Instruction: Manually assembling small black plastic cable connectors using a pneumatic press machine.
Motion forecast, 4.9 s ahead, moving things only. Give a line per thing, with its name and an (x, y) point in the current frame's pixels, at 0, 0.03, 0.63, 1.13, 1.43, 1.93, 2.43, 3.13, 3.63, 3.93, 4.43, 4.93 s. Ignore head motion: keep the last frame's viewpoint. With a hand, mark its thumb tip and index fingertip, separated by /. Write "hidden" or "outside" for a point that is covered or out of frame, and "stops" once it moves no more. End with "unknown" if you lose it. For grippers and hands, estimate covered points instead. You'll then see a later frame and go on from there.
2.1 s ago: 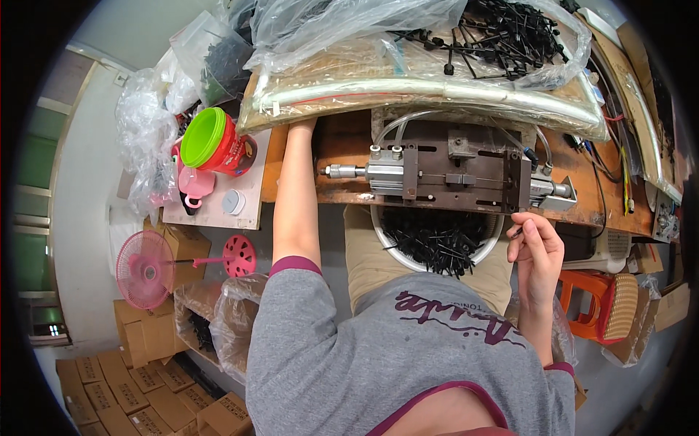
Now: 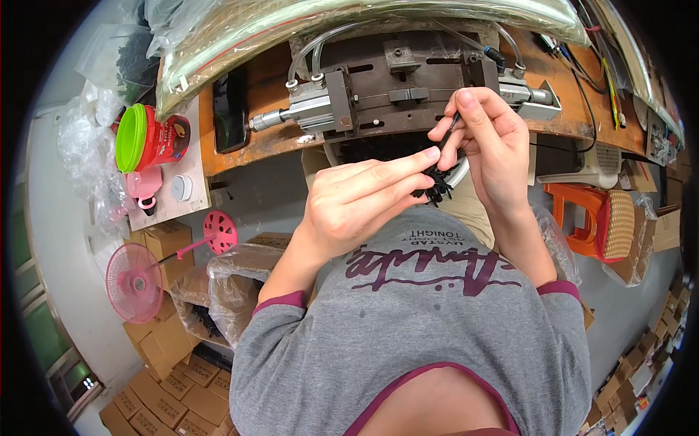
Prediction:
black plastic connector: (448, 133) (448, 133) (443, 141) (402, 86) (404, 88) (408, 86) (409, 86) hidden hidden hidden hidden hidden
bunch of black connectors: hidden hidden hidden hidden hidden hidden hidden hidden hidden outside outside (456, 17)
left hand: (420, 201)/(421, 175) (420, 201)/(421, 175) (421, 204)/(420, 175) (410, 157)/(404, 133) (418, 146)/(412, 131) (420, 145)/(417, 127) (418, 143)/(415, 127) (435, 206)/(429, 151) (443, 207)/(448, 137) (434, 197)/(436, 130) (371, 55)/(366, 12) (411, 101)/(414, 55)
right hand: (467, 92)/(445, 106) (467, 92)/(444, 105) (456, 108)/(437, 113) outside outside outside outside outside outside outside unknown

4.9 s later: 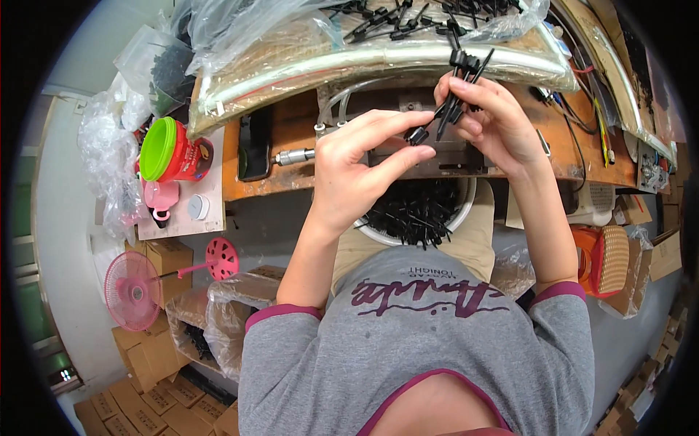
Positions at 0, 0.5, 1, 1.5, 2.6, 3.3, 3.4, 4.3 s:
bunch of black connectors: (461, 82) (504, 98) (504, 125) (511, 128) (509, 153) (458, 190) (456, 187) (465, 163)
black plastic connector: hidden (453, 116) (452, 151) (421, 157) hidden hidden hidden hidden
black plastic connector: hidden hidden hidden hidden hidden (454, 195) (452, 193) (418, 149)
left hand: (421, 152)/(426, 115) (420, 190)/(421, 174) (421, 187)/(420, 172) (425, 202)/(425, 180) (422, 199)/(422, 180) (456, 211)/(448, 177) (446, 209)/(442, 178) (441, 205)/(448, 186)
right hand: (459, 81)/(438, 88) (510, 95)/(487, 92) (511, 119)/(491, 123) (506, 124)/(488, 121) (483, 148)/(484, 140) (457, 183)/(451, 154) (457, 178)/(446, 151) (456, 162)/(453, 178)

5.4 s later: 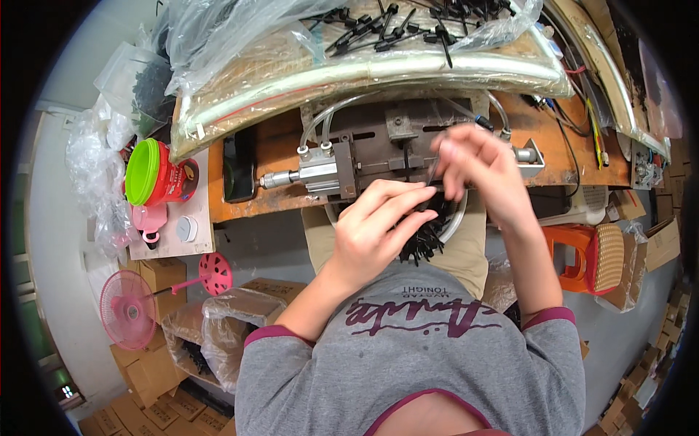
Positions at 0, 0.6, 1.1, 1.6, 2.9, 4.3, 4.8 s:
black plastic connector: (430, 180) (403, 155) (405, 154) (408, 171) hidden hidden hidden
bunch of black connectors: (366, 24) (364, 28) (399, 25) outside (487, 194) (461, 194) (494, 175)
black plastic connector: hidden hidden hidden hidden hidden (439, 219) (405, 159)
left hand: (427, 215)/(428, 190) (409, 207)/(410, 193) (411, 205)/(410, 191) (422, 227)/(417, 205) (406, 207)/(411, 191) (439, 255)/(439, 229) (414, 208)/(413, 194)
right hand: (444, 147)/(440, 148) (425, 33)/(351, 11) (410, 33)/(402, 16) outside (457, 194)/(466, 190) (461, 194)/(456, 176) (489, 171)/(491, 163)

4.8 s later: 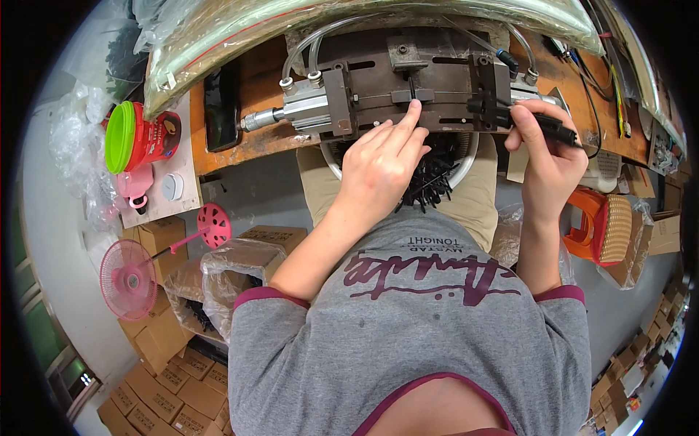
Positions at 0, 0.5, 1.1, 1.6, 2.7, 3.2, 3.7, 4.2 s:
bunch of black connectors: (524, 118) (495, 132) (509, 124) (485, 142) hidden hidden hidden hidden
black plastic connector: hidden hidden hidden hidden (448, 159) (414, 86) (414, 94) hidden
black plastic connector: hidden hidden hidden hidden hidden (515, 115) (444, 100) (414, 90)
left hand: (422, 149)/(421, 132) (447, 175)/(456, 140) (417, 146)/(420, 129) (447, 179)/(458, 151) (444, 177)/(451, 146) (420, 144)/(421, 127) (418, 156)/(418, 138) (425, 213)/(419, 184)
right hand: (515, 113)/(517, 104) (485, 118)/(478, 114) (503, 128)/(494, 117) (473, 130)/(465, 128) (461, 130)/(460, 116) (485, 131)/(499, 106) (451, 153)/(450, 135) (430, 150)/(425, 134)

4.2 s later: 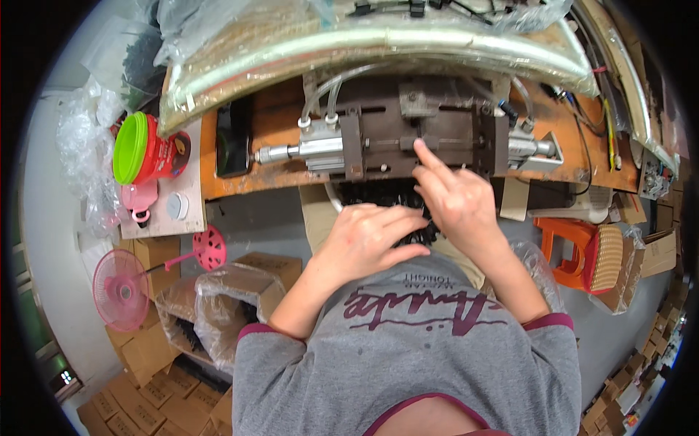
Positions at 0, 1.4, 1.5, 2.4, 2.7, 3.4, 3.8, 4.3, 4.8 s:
bunch of black connectors: hidden (441, 85) (440, 112) (505, 187) (465, 181) hidden hidden hidden hidden
black plastic connector: hidden hidden hidden (498, 187) (459, 197) (419, 133) hidden hidden hidden
black plastic connector: hidden hidden hidden (511, 188) (510, 181) (506, 166) (466, 152) (421, 132) (424, 147)
bunch of black connectors: (391, 8) (391, 8) (391, 8) hidden hidden hidden hidden hidden (482, 97)
left hand: (424, 252)/(420, 225) (395, 177)/(394, 135) (397, 167)/(394, 119) (424, 186)/(423, 172) (443, 214)/(446, 185) (423, 188)/(422, 172) (433, 136)/(425, 113) (383, 3)/(378, 1) (436, 89)/(453, 69)
right hand: (431, 193)/(427, 177) (457, 74)/(459, 58) (457, 105)/(459, 90) (488, 154)/(498, 140) (467, 178)/(471, 163) (488, 173)/(511, 120) (457, 190)/(460, 175) (424, 185)/(426, 173) (482, 132)/(474, 101)

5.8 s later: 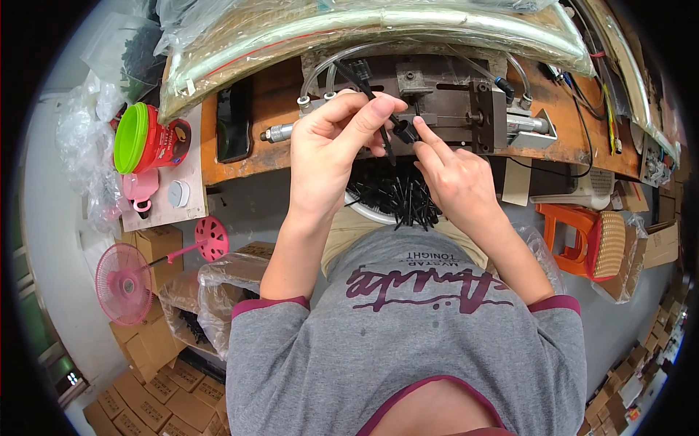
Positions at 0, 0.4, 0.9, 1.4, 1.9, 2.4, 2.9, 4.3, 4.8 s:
bunch of black connectors: (377, 109) (409, 128) hidden hidden hidden hidden hidden hidden hidden
black plastic connector: (400, 126) (443, 150) (417, 109) (422, 119) hidden hidden hidden hidden hidden
black plastic connector: hidden hidden (401, 154) (387, 116) (390, 127) (413, 118) (417, 115) hidden hidden
bunch of black connectors: hidden hidden hidden hidden hidden outside outside (486, 125) (511, 136)
black plastic connector: hidden hidden hidden hidden hidden hidden hidden (431, 141) (417, 115)
left hand: (385, 106)/(397, 110) (418, 143)/(426, 135) (412, 182)/(395, 123) (399, 175)/(398, 141) (402, 185)/(401, 163) (419, 175)/(418, 158) (421, 169)/(420, 154) (432, 169)/(432, 134) (420, 168)/(422, 151)
right hand: (430, 168)/(425, 153) (434, 185)/(443, 167) (425, 164)/(427, 158) outside outside outside outside (462, 116)/(452, 98) (486, 128)/(491, 112)

